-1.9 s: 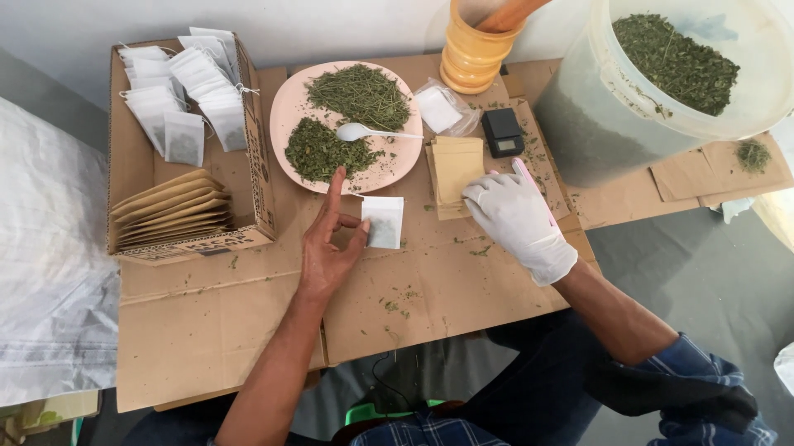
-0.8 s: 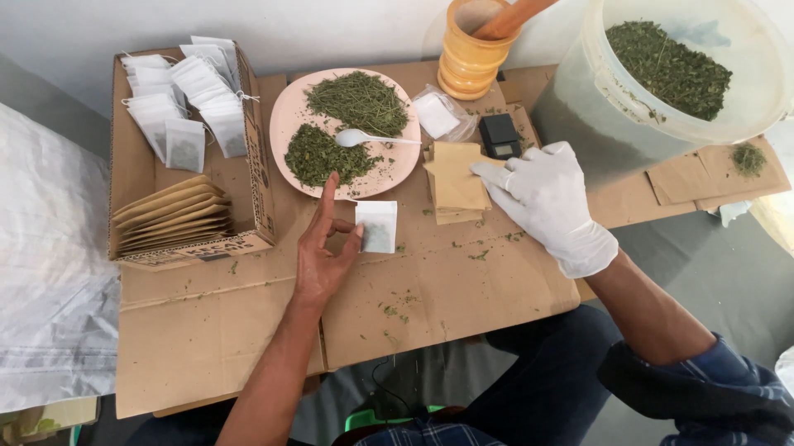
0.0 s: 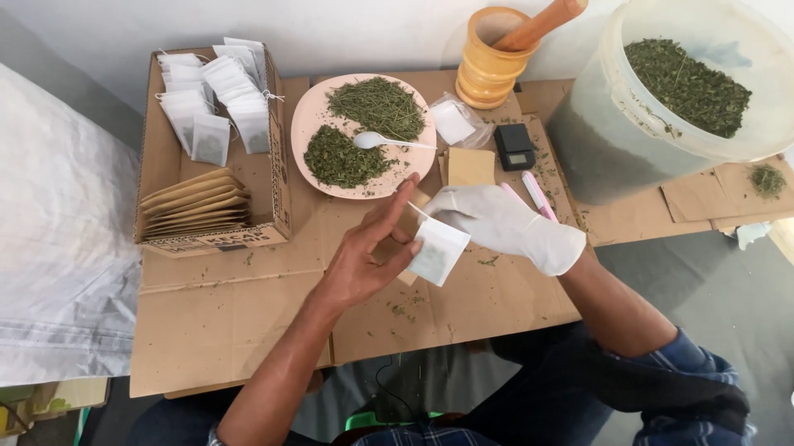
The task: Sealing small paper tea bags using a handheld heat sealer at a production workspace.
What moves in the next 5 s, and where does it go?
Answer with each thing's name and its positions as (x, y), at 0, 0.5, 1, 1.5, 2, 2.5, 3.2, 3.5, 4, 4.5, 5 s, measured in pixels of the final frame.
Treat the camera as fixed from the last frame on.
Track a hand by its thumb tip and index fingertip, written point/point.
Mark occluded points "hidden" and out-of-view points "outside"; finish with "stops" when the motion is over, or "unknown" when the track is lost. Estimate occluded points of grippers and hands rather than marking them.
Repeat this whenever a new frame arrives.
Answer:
white filled tea bag: (437, 251) (422, 248) (431, 224) (423, 235) (405, 259) (418, 249) (418, 249) (419, 248) (415, 254) (418, 258) (423, 258)
brown kraft paper pouch: (411, 235) (396, 252) (386, 244) (383, 234) (382, 241) (388, 232) (389, 235) (388, 233) (386, 238) (394, 244) (395, 240)
left hand: (417, 247)/(409, 183) (402, 245)/(399, 186) (385, 242)/(336, 167) (377, 235)/(335, 166) (385, 241)/(378, 190) (406, 250)/(410, 207) (402, 248)/(400, 208) (399, 250)/(397, 211) (402, 258)/(394, 216) (400, 262)/(412, 218) (391, 262)/(411, 201)
right hand: (440, 214)/(423, 212) (425, 215)/(415, 233) (435, 204)/(425, 178) (419, 216)/(410, 210) (399, 233)/(393, 229) (395, 224)/(403, 230) (402, 216)/(408, 231) (407, 217)/(410, 232) (407, 218)/(404, 227) (409, 241)/(404, 234) (413, 233)/(407, 228)

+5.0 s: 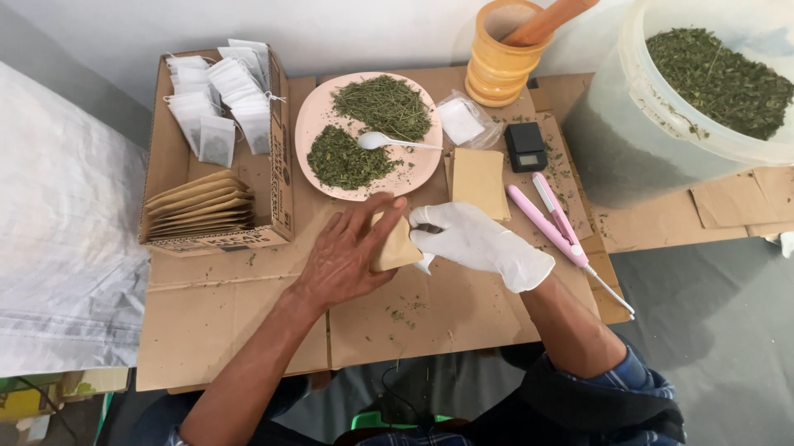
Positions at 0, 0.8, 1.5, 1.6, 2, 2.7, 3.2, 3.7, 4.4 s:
white filled tea bag: (424, 263) (421, 267) hidden hidden hidden (424, 266) (417, 269) (411, 272) (419, 283)
brown kraft paper pouch: (395, 244) (392, 250) (399, 256) (399, 259) (400, 252) (399, 226) (396, 232) (390, 238) (400, 251)
left hand: (391, 267)/(408, 205) (396, 269)/(409, 205) (404, 279)/(416, 214) (418, 300)/(416, 213) (422, 300)/(415, 202) (351, 212)/(372, 235) (340, 210)/(363, 239) (337, 228)/(361, 257) (406, 277)/(411, 214)
right hand: (413, 238)/(409, 231) (403, 253)/(401, 244) (415, 254)/(417, 251) (408, 259)/(410, 253) (403, 262)/(393, 255) (418, 243)/(403, 228) (410, 249)/(401, 235) (402, 247)/(395, 238) (419, 241)/(413, 240)

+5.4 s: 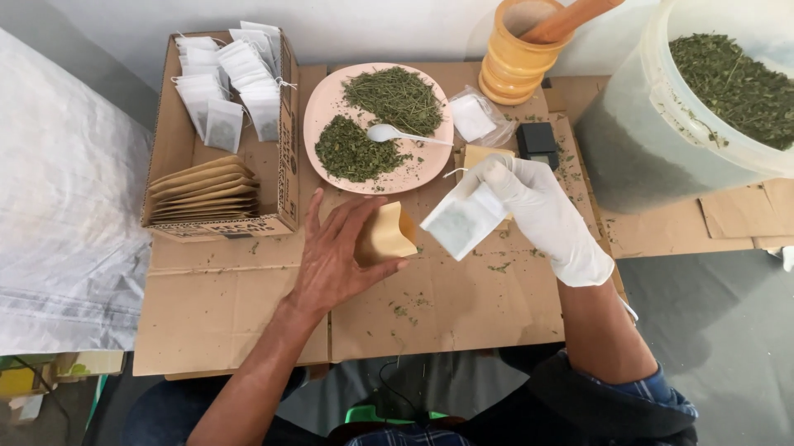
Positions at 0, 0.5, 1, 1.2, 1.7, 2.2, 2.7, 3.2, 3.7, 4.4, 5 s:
white filled tea bag: (462, 221) (450, 221) (442, 213) (438, 211) (429, 208) (424, 203) (426, 198) (421, 192) (414, 197) (407, 205) hidden
brown kraft paper pouch: (387, 234) (401, 238) (401, 236) (402, 233) (401, 229) (398, 222) (399, 222) (396, 213) (393, 212) (391, 213) (392, 220)
left hand: (404, 265)/(382, 199) (424, 277)/(403, 202) (426, 275)/(399, 200) (425, 270)/(396, 199) (428, 263)/(392, 194) (424, 252)/(384, 188) (424, 247)/(383, 187) (423, 234)/(382, 179) (423, 228)/(378, 169) (416, 229)/(383, 180) (408, 228)/(393, 196)
right hand: (461, 165)/(449, 194) (445, 184)/(443, 195) (447, 201)/(438, 184) (440, 199)/(429, 184) (433, 199)/(423, 187) (420, 199)/(415, 169) (424, 215)/(426, 191) (422, 203)/(428, 186) (419, 203)/(416, 192) (399, 225)/(397, 214) (386, 235)/(388, 227)

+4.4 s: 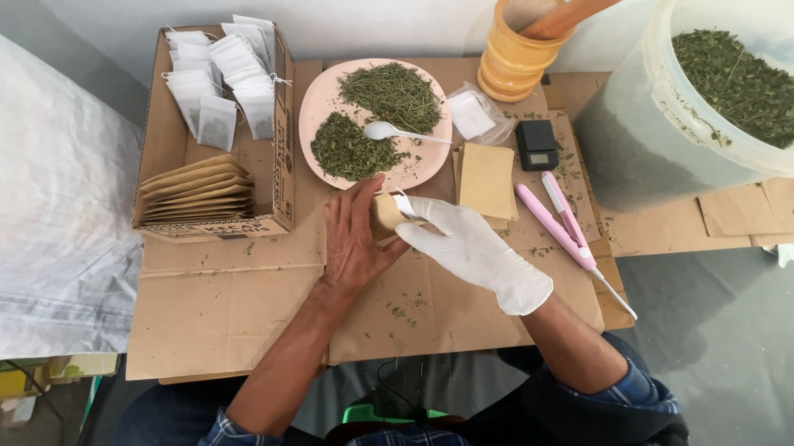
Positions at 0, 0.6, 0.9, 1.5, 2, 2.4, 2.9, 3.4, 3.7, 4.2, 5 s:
brown kraft paper pouch: (388, 212) (390, 219) (391, 220) (395, 204) (383, 210) (375, 219) (376, 228) (383, 225) (386, 234) (384, 229) (381, 227)
left hand: (413, 228)/(380, 178) (405, 227)/(391, 195) (409, 228)/(393, 197) (343, 203)/(364, 218) (358, 218)/(364, 210) (373, 224)/(378, 214) (385, 246)/(388, 223) (320, 200)/(376, 192) (341, 195)/(384, 198) (325, 198)/(376, 195) (391, 229)/(397, 212)
right hand: (397, 225)/(395, 213) (383, 235)/(385, 227) (388, 239)/(387, 235) (411, 209)/(398, 191) (412, 222)/(395, 204) (411, 239)/(390, 224) (396, 245)/(383, 236) (404, 245)/(393, 242) (392, 247)/(381, 243) (390, 245)/(380, 238) (396, 242)/(383, 239)

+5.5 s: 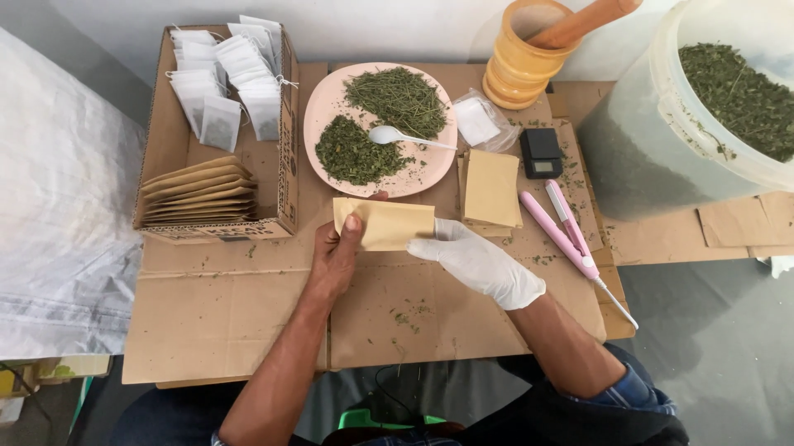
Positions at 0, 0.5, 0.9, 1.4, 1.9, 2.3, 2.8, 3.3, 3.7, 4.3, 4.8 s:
brown kraft paper pouch: (385, 224) (380, 220) (358, 208) (360, 209) (364, 211) (388, 209) (405, 223) (398, 259) (398, 271) (403, 251) (394, 247)
left hand: (355, 212)/(380, 231) (357, 213)/(374, 233) (325, 203)/(358, 212) (329, 203)/(361, 210) (339, 210)/(361, 215) (389, 235)/(387, 228) (396, 241)/(401, 235) (386, 224)/(391, 234) (392, 227)/(394, 215) (388, 230)/(394, 231) (380, 220)/(383, 226)
right hand: (401, 244)/(389, 234) (407, 240)/(399, 229) (469, 181)/(455, 171) (415, 220)/(400, 190) (410, 223)/(402, 214) (426, 209)/(438, 166) (425, 208)/(424, 201) (413, 230)/(418, 234) (411, 233)/(412, 233) (414, 232)/(418, 235) (420, 219)/(421, 205)

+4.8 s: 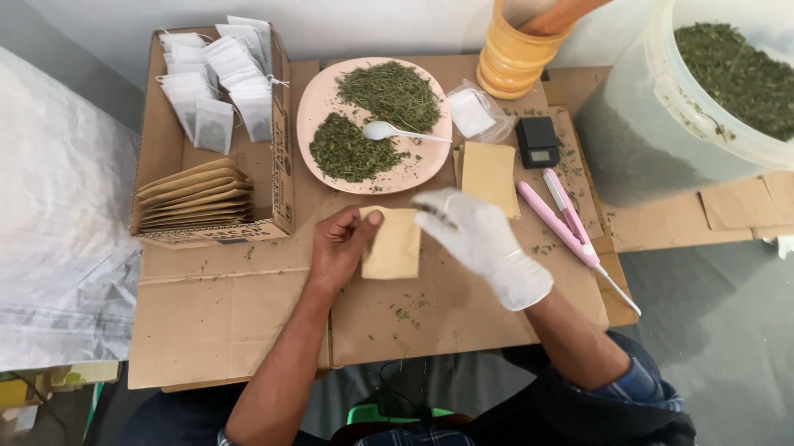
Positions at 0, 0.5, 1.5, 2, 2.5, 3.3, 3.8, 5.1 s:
brown kraft paper pouch: (391, 243) (405, 254) (405, 261) (407, 255) (405, 259) (422, 227) (414, 216) (412, 221)
pink handheld heat sealer: (562, 218) (562, 218) (562, 218) (562, 218) (562, 218) (562, 218) (557, 217) (449, 213)
left hand: (376, 216)/(379, 222) (393, 224)/(392, 216) (399, 235)/(401, 222) (386, 221)/(397, 212) (390, 233)/(395, 220) (408, 245)/(412, 230) (395, 236)/(400, 220) (400, 238)/(403, 224)
right hand: (415, 214)/(416, 200) (473, 248)/(475, 204) (416, 231)/(416, 230) (430, 227)/(415, 215) (419, 235)/(416, 210) (443, 208)/(446, 183) (541, 229)/(588, 200) (446, 229)/(453, 198)

